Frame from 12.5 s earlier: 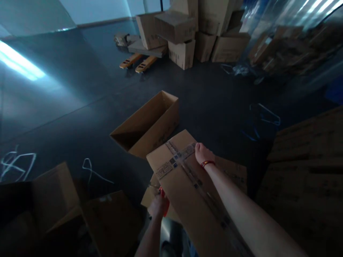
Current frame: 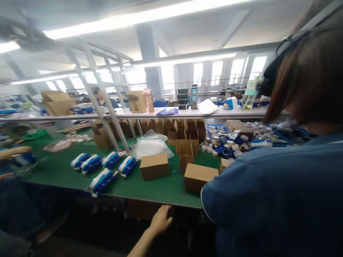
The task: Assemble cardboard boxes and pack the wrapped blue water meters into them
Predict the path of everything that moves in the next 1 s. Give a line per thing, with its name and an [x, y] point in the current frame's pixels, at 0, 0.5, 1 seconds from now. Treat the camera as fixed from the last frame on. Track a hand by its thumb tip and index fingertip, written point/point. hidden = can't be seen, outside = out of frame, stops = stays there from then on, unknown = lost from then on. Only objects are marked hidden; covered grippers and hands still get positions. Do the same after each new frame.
small closed cardboard box: [200, 178] [197, 175] [172, 178]
left hand: [172, 221]/[173, 211] [195, 184]/[201, 167] [172, 194]/[173, 173]

